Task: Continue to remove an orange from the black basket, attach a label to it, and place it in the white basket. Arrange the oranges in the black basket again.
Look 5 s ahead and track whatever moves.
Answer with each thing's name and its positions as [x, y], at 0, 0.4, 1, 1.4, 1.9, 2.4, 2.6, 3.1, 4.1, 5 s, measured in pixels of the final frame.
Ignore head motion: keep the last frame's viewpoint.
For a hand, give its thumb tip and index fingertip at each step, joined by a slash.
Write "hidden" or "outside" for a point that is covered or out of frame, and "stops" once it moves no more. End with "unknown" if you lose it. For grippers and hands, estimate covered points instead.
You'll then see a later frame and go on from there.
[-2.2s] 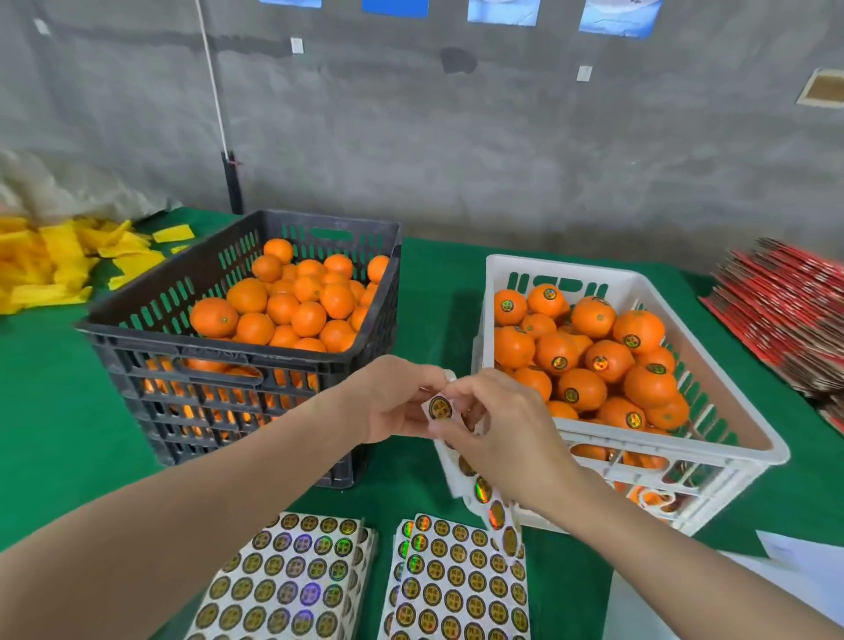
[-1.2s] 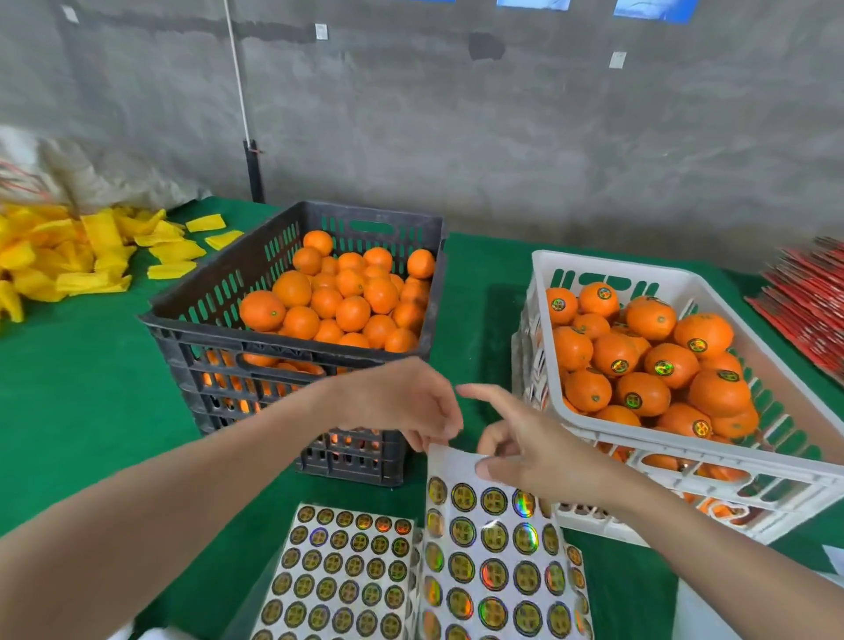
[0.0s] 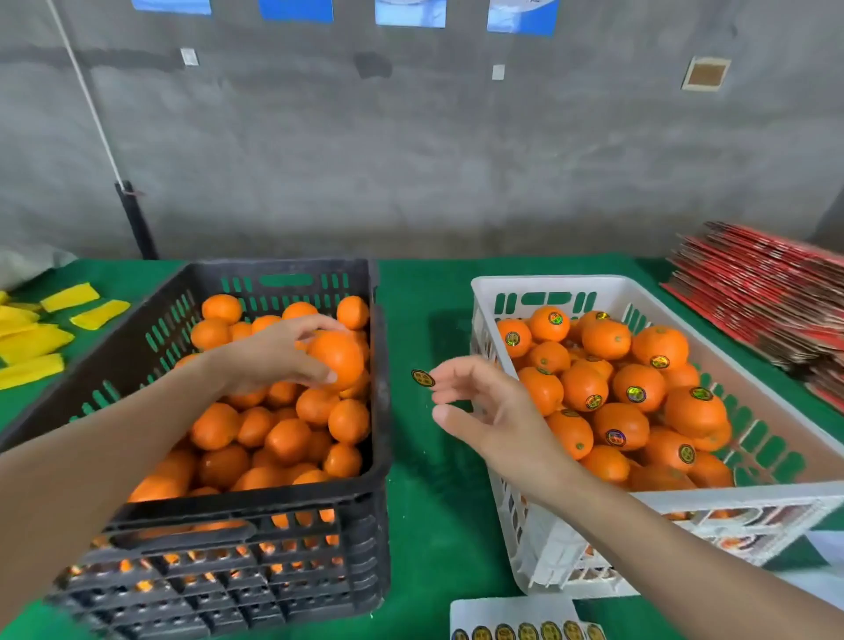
orange: [335, 359] [435, 373] [561, 442] [586, 477] [598, 482] [613, 477] [607, 470] [621, 471] hidden hidden
orange: [157, 429] [157, 429] [157, 429] [157, 429] [157, 429] [157, 429] [157, 429] [157, 429] hidden [236, 328]
round gold and black label: [423, 379] [497, 405] [620, 456] [640, 481] [640, 492] [653, 481] [653, 481] [641, 487] hidden hidden
left hand: [337, 380]/[352, 334] [430, 435]/[443, 321] [583, 470]/[568, 404] [583, 407]/[615, 460] [630, 436]/[610, 471] [640, 434]/[658, 471] [636, 435]/[642, 465] [652, 439]/[639, 482] [211, 375]/[226, 362] [261, 331]/[231, 292]
right hand: [431, 408]/[428, 381] [500, 403]/[506, 408] [615, 443]/[628, 461] [633, 468]/[647, 485] [630, 474]/[648, 493] [638, 463]/[658, 476] [641, 465]/[664, 472] [614, 519]/[608, 419] [307, 427]/[293, 391] [439, 513]/[427, 495]

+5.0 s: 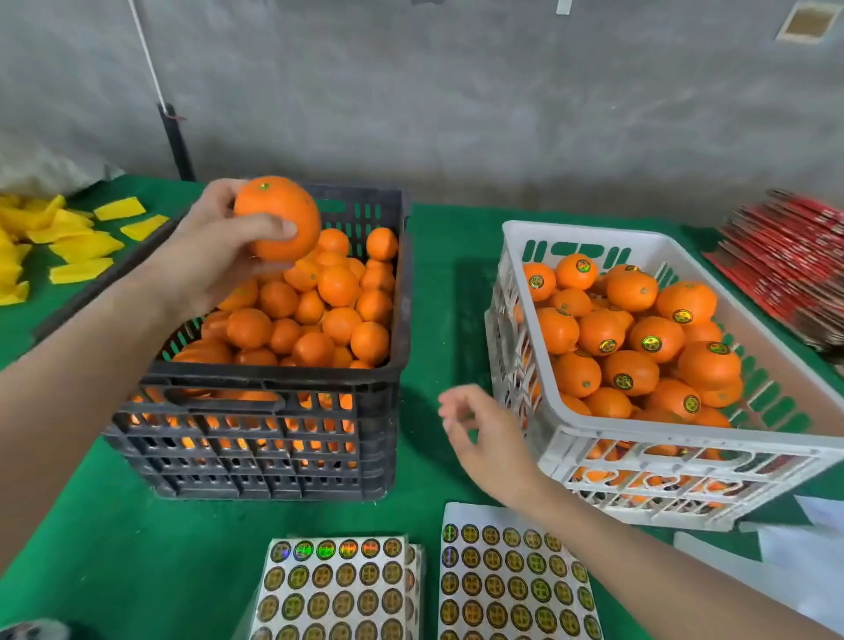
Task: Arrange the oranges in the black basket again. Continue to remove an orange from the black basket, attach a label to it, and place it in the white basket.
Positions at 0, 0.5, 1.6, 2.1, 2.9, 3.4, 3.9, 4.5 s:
white sheet of round labels: [514, 577] [520, 606] [533, 635] [530, 639] outside outside [564, 553] [522, 536]
orange: [277, 218] [485, 468] [472, 505] [468, 507] [506, 529] [508, 528] [644, 397] hidden
round gold and black label: hidden hidden [495, 560] [495, 570] [525, 526] [527, 521] [646, 393] hidden
left hand: [298, 227]/[274, 188] [492, 462]/[484, 450] [475, 478]/[483, 509] [473, 478]/[482, 524] [533, 546]/[511, 504] [537, 551]/[520, 509] [546, 374]/[578, 443] [536, 454]/[540, 446]
right hand: [444, 418]/[436, 402] [485, 513]/[466, 511] [497, 545]/[499, 544] [501, 559]/[500, 565] [516, 513]/[529, 530] [510, 520]/[518, 482] [604, 421]/[618, 328] [611, 368]/[601, 347]

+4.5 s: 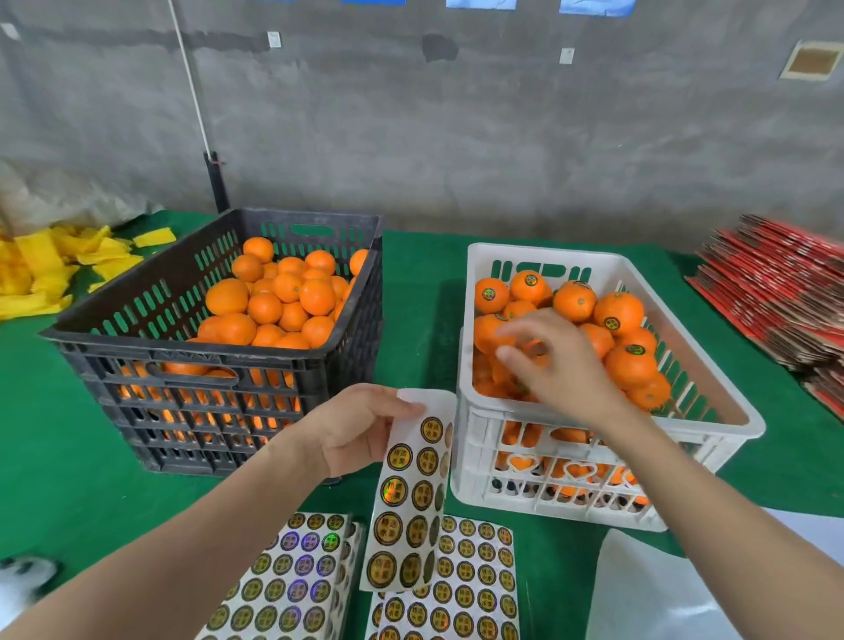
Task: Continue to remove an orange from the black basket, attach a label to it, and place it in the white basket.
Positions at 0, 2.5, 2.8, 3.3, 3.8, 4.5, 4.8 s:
white sheet of round labels: [411, 488] [451, 585] [466, 567] stops
orange: hidden [352, 267] [402, 343] [451, 376] [474, 398] [567, 369] [578, 377]
round gold and black label: hidden [390, 440] [441, 403] [470, 390] [487, 395] [561, 376] [581, 372]
left hand: [422, 416]/[441, 418] [356, 254]/[379, 268] [409, 327]/[427, 329] [442, 326]/[479, 379] [468, 353]/[495, 409] [366, 232]/[395, 259] [256, 240]/[277, 250]
right hand: [496, 350]/[491, 333] [409, 498]/[391, 437] [442, 419]/[443, 407] [466, 381]/[469, 389] [474, 391]/[482, 376] [562, 387]/[563, 357] [362, 313]/[358, 294]

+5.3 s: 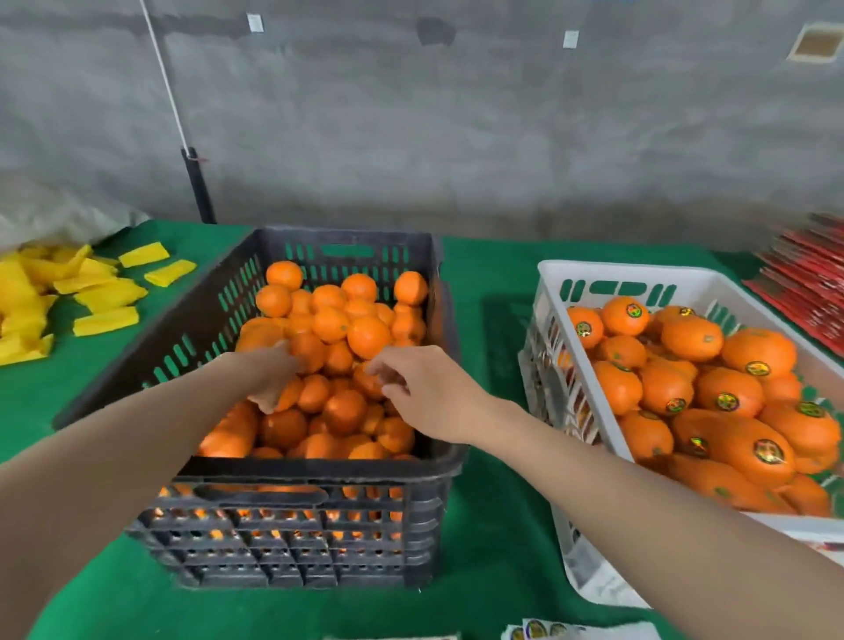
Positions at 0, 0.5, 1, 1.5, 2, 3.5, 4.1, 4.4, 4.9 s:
white sheet of round labels: [600, 633] [600, 633] outside outside outside outside [580, 631] outside outside
orange: hidden [317, 285] [528, 463] [557, 584] [537, 545] [573, 517] [583, 510] [576, 521] [602, 545]
round gold and black label: hidden hidden hidden hidden hidden [666, 516] [672, 488] [714, 588] [706, 595]
left hand: [274, 408]/[307, 364] [347, 285]/[319, 269] [578, 491]/[571, 478] outside/[588, 568] [660, 621]/[589, 528] [604, 478]/[609, 507] [640, 507]/[612, 536] [633, 503]/[625, 535] [656, 524]/[645, 551]
right hand: [386, 376]/[365, 365] [515, 547]/[499, 513] [577, 613]/[550, 600] [576, 578]/[574, 585] [643, 577]/[641, 560] [653, 577]/[662, 512] [673, 542]/[651, 471] [687, 572]/[728, 609] [672, 569]/[723, 600]

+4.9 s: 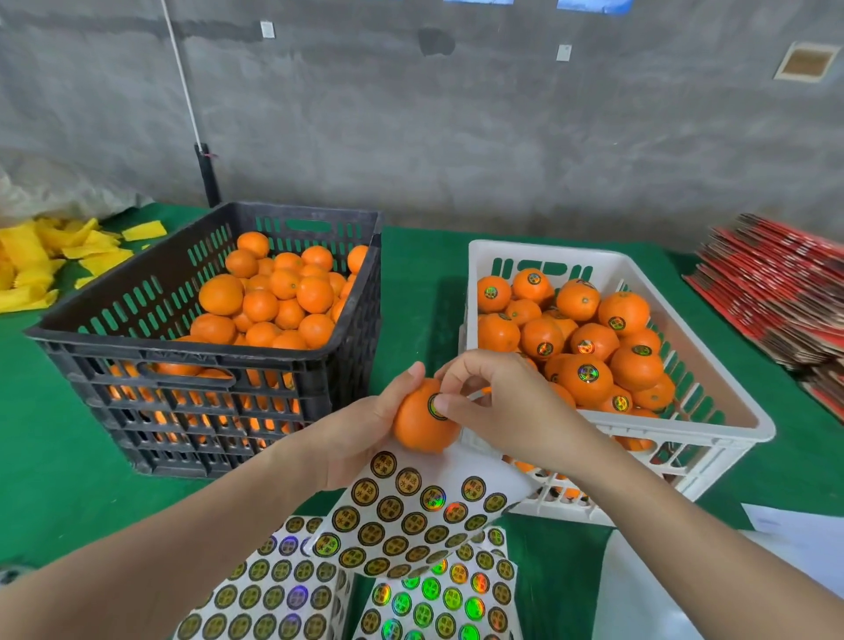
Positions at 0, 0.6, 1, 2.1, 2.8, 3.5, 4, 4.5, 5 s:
white sheet of round labels: [419, 508] [465, 505] [437, 446] [481, 444] [422, 469] [343, 466] [368, 481] [427, 559] [430, 581]
orange: [426, 416] [477, 408] [617, 348] [648, 387] stops
orange: hidden hidden hidden hidden hidden hidden hidden [289, 295] [385, 354]
round gold and black label: [438, 406] [500, 407] hidden hidden hidden hidden hidden hidden hidden
round gold and black label: hidden hidden hidden [511, 375] [420, 296] [345, 298] [381, 314] [391, 440] [434, 347]
left hand: [426, 373]/[451, 417] [464, 337]/[507, 425] [461, 410]/[444, 351] [456, 380]/[500, 393] [390, 435]/[410, 433] unknown
right hand: [428, 397]/[438, 402] [463, 426]/[459, 364] [604, 349]/[616, 338] [508, 368]/[508, 368] [422, 374]/[416, 291] [352, 375]/[341, 296] [378, 389]/[376, 311] [411, 503]/[383, 435] [438, 344]/[439, 347]

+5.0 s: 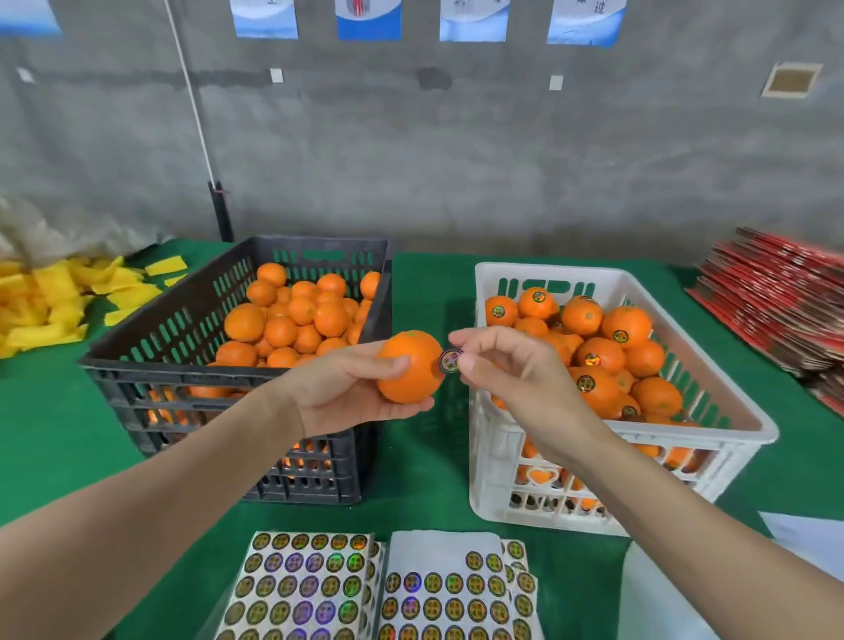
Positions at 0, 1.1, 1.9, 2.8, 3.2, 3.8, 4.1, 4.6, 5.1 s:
white sheet of round labels: [448, 591] [448, 591] [448, 591] [445, 607] [460, 577] [392, 562] [394, 574] [414, 550] [414, 550]
orange: [410, 367] [492, 383] [640, 380] [662, 398] stops
round gold and black label: [451, 360] [524, 381] hidden [681, 413] [681, 413] [681, 413] [681, 413] hidden hidden
round gold and black label: hidden hidden [499, 556] [471, 545] [465, 506] [406, 500] [408, 459] [306, 298] [271, 288]
left hand: [413, 378]/[440, 354] [511, 392]/[514, 384] [468, 349]/[487, 368] [456, 532]/[457, 510] [450, 497]/[447, 505] [403, 501]/[406, 508] [410, 500]/[391, 518] [248, 310]/[259, 308] [230, 391]/[250, 368]
right hand: [455, 358]/[455, 360] [500, 372]/[510, 369] [630, 399]/[630, 364] [467, 517]/[452, 506] [463, 503]/[453, 485] [413, 498]/[413, 497] [421, 496]/[418, 460] [359, 339]/[348, 310] [327, 337]/[310, 305]

